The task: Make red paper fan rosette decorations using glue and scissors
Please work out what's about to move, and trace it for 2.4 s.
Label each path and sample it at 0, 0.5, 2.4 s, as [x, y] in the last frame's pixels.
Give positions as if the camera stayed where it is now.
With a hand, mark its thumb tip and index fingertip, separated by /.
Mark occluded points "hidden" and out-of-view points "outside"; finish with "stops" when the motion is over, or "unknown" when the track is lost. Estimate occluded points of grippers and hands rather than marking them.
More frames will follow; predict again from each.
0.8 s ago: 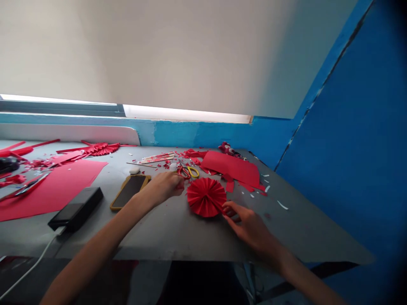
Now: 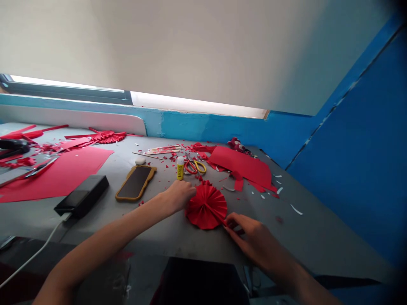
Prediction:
left hand: [185, 199]/[186, 201] [186, 200]/[186, 200] [173, 205]/[182, 210]
right hand: [228, 228]/[226, 228] [226, 224]/[219, 220] [199, 207]/[191, 209]

